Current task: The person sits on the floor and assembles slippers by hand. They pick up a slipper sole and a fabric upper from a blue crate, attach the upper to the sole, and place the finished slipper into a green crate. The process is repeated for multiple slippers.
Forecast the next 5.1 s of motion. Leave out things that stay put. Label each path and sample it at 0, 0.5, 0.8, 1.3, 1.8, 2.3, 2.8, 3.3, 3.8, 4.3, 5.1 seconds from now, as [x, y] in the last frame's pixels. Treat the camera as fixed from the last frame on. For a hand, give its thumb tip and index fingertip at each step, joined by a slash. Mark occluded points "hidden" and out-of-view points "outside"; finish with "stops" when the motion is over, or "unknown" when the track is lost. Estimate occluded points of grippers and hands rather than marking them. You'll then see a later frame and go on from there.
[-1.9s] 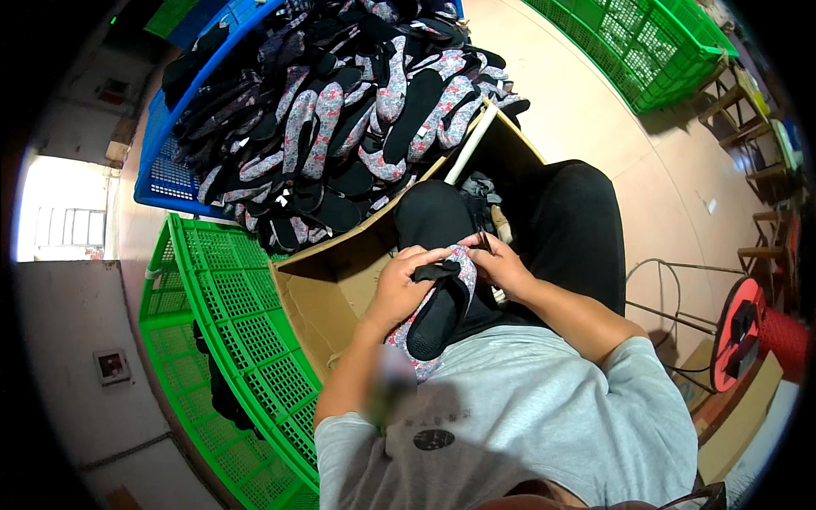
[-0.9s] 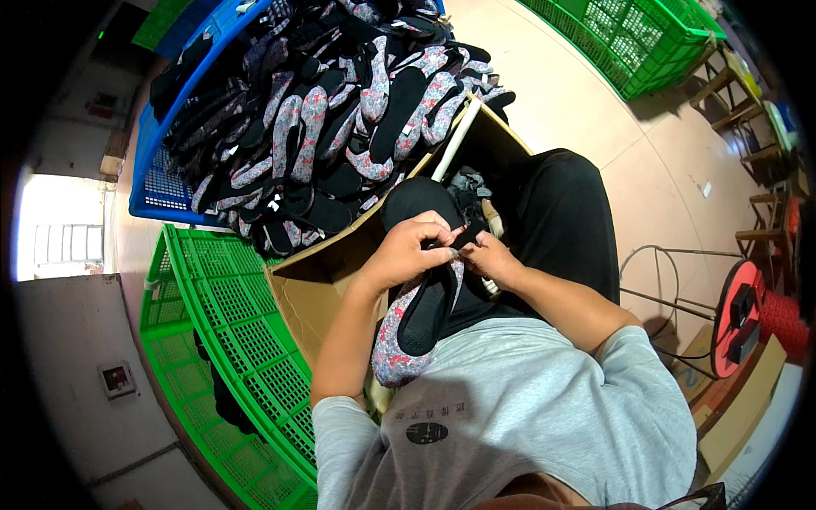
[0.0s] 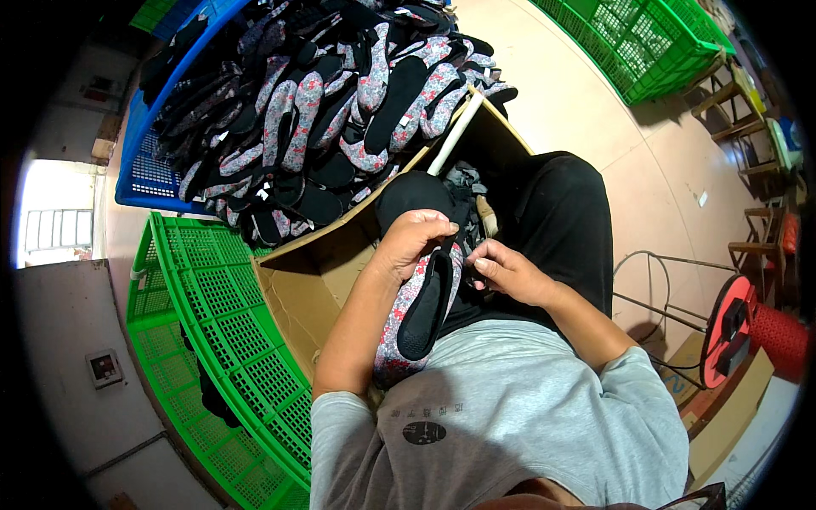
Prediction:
floral fabric slipper with black sole: [420, 310] [420, 308] [421, 309] [421, 309] [422, 309] [423, 309] [420, 311] [434, 309] [437, 312] [438, 313] [433, 299]
small black thread snips: [473, 265] [460, 252] [459, 251] [457, 249] [458, 250] [460, 245] [469, 258] [457, 275] [455, 274] [454, 275] [490, 242]
left hand: [454, 225]/[449, 229] [461, 228]/[457, 232] [461, 228]/[459, 234] [465, 228]/[462, 232] [467, 227]/[464, 233] [459, 217]/[462, 223] [422, 267]/[434, 248] [432, 271]/[438, 257] [433, 269]/[437, 255] [433, 271]/[437, 258] [425, 278]/[414, 248]
right hand: [477, 262]/[473, 267] [469, 255]/[467, 261] [466, 255]/[464, 261] [466, 252]/[465, 260] [466, 251]/[468, 259] [467, 248]/[469, 258] [479, 257]/[470, 267] [467, 285]/[462, 276] [464, 284]/[465, 275] [463, 285]/[462, 278] [484, 240]/[482, 234]

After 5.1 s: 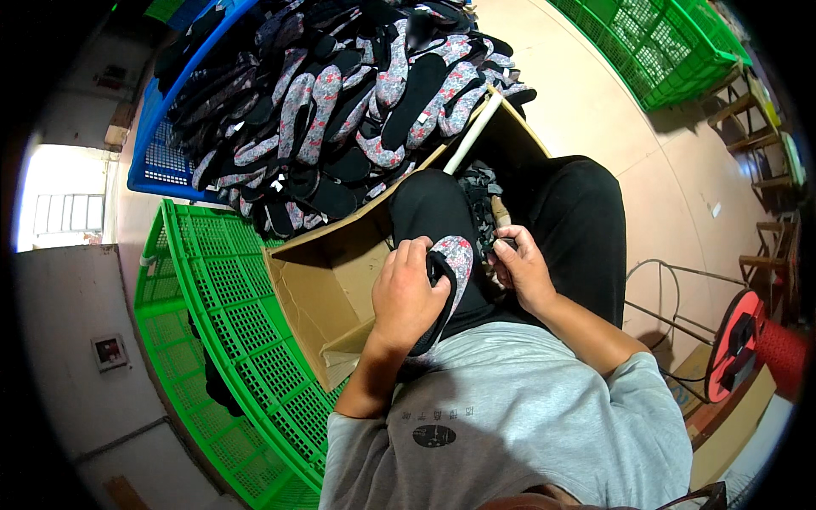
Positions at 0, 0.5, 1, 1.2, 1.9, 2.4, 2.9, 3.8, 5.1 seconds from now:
small black thread snips: [505, 244] [469, 255] [463, 228] [468, 218] [486, 221] [468, 226] [472, 213] [465, 228] [466, 222]
left hand: [439, 277]/[428, 246] [432, 274]/[427, 255] [427, 248]/[432, 214] [431, 234]/[441, 205] [445, 240]/[443, 234] [441, 238]/[441, 236] [442, 238]/[442, 238] [443, 240]/[444, 238] [441, 240]/[434, 218]
right hand: [499, 241]/[497, 235] [452, 280]/[467, 234] [468, 249]/[463, 214] [471, 233]/[463, 207] [479, 232]/[475, 210] [475, 239]/[473, 222] [476, 224]/[470, 215] [477, 233]/[478, 225] [457, 243]/[459, 201]

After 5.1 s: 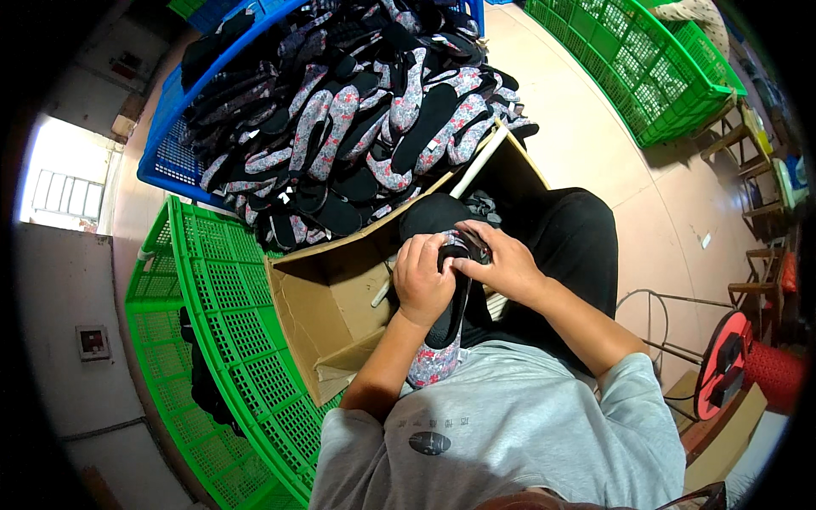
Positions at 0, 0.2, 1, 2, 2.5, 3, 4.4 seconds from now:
floral fabric slipper with black sole: [445, 316] [445, 315] [449, 329] [476, 300] [454, 296] [455, 304] [453, 307]
small black thread snips: [472, 244] [463, 240] [477, 269] [484, 263] [487, 261] [484, 272] [455, 264]
left hand: [447, 260]/[443, 239] [440, 256]/[438, 233] [447, 285]/[451, 271] [471, 298]/[476, 261] [461, 266]/[445, 237] [455, 272]/[427, 247] [441, 268]/[440, 267]
right hand: [462, 263]/[466, 224] [466, 262]/[463, 225] [485, 286]/[467, 270] [464, 272]/[455, 268] [467, 273]/[470, 270] [459, 289]/[472, 286] [460, 277]/[462, 257]

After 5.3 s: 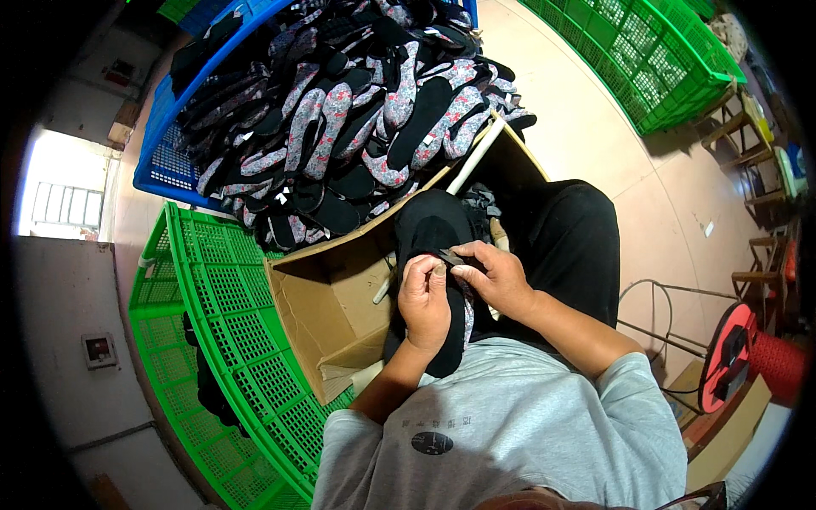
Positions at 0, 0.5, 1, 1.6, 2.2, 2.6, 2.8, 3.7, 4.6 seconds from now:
floral fabric slipper with black sole: [454, 306] [454, 303] [436, 301] stops
small black thread snips: [455, 260] [456, 258] [474, 261] [480, 257] [470, 235] [473, 233] [474, 236] [452, 243] [452, 242]
left hand: [442, 267]/[440, 265] [446, 264]/[443, 265] [383, 247]/[379, 243] [398, 250]/[394, 239] [433, 255]/[440, 247] [430, 252]/[439, 247] [432, 252]/[440, 247] [437, 248]/[445, 247] [440, 247]/[446, 246]
right hand: [457, 271]/[457, 252] [458, 267]/[457, 253] [460, 274]/[467, 250] [464, 267]/[472, 247] [465, 252]/[453, 227] [461, 254]/[454, 230] [461, 255]/[457, 227] [461, 255]/[466, 239] [462, 252]/[464, 235]

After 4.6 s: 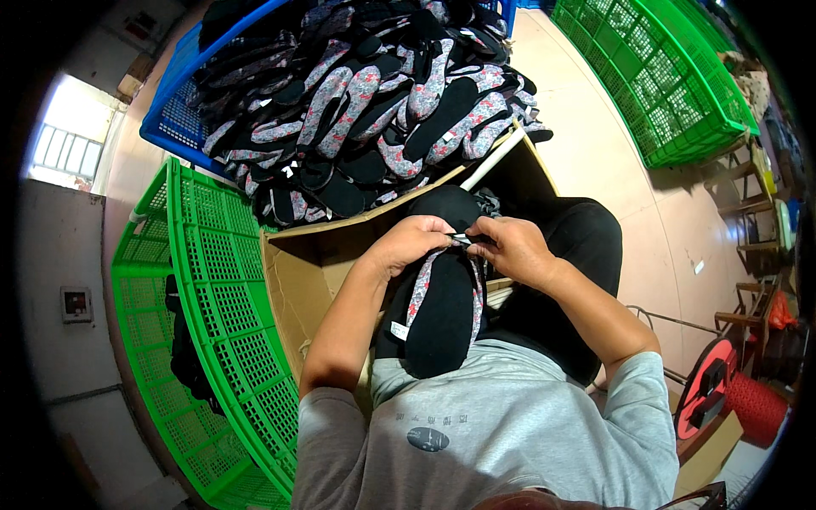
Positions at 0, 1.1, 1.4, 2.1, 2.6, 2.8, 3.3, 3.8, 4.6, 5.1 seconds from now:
floral fabric slipper with black sole: [442, 298] [443, 298] [441, 300] [439, 297] [432, 300] [432, 301] [430, 306] [399, 266] [434, 265] [397, 246]
small black thread snips: [464, 238] [496, 241] [493, 245] [477, 273] [474, 280] [475, 278] [482, 282] [485, 283] [511, 256] [502, 260]
left hand: [450, 242]/[455, 242] [429, 215]/[432, 220] [453, 242]/[449, 225] [409, 260]/[415, 250] [398, 268]/[400, 253] [404, 275]/[398, 266] [407, 284]/[407, 271] [363, 262]/[361, 257] [418, 268]/[425, 257] [379, 249]/[390, 235]
right hand: [473, 250]/[477, 234] [472, 250]/[479, 230] [469, 254]/[477, 232] [473, 287]/[471, 255] [471, 292]/[465, 265] [473, 292]/[469, 263] [465, 292]/[469, 265] [464, 297]/[465, 266] [496, 250]/[488, 267] [487, 256]/[480, 273]

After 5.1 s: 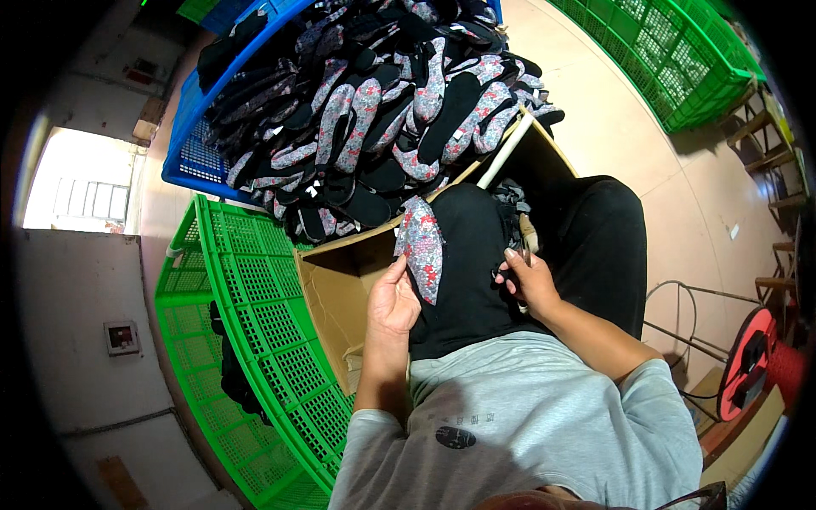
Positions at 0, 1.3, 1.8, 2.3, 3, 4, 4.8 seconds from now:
floral fabric slipper with black sole: [420, 250] [547, 216] [496, 276] [480, 251] [467, 229] [460, 230] [453, 236]
small black thread snips: [525, 251] [591, 218] [519, 284] [485, 261] [477, 204] [478, 206] [521, 197]
left hand: [402, 254]/[412, 240] [526, 204]/[536, 200] [478, 270]/[477, 264] [457, 256]/[447, 262] [466, 255]/[443, 240] [460, 264]/[445, 255] [425, 261]/[422, 249]
right hand: [509, 249]/[505, 266] [565, 223]/[573, 202] [507, 300]/[505, 276] [477, 274]/[487, 263] [457, 227]/[460, 224] [455, 218]/[461, 215] [491, 220]/[483, 199]

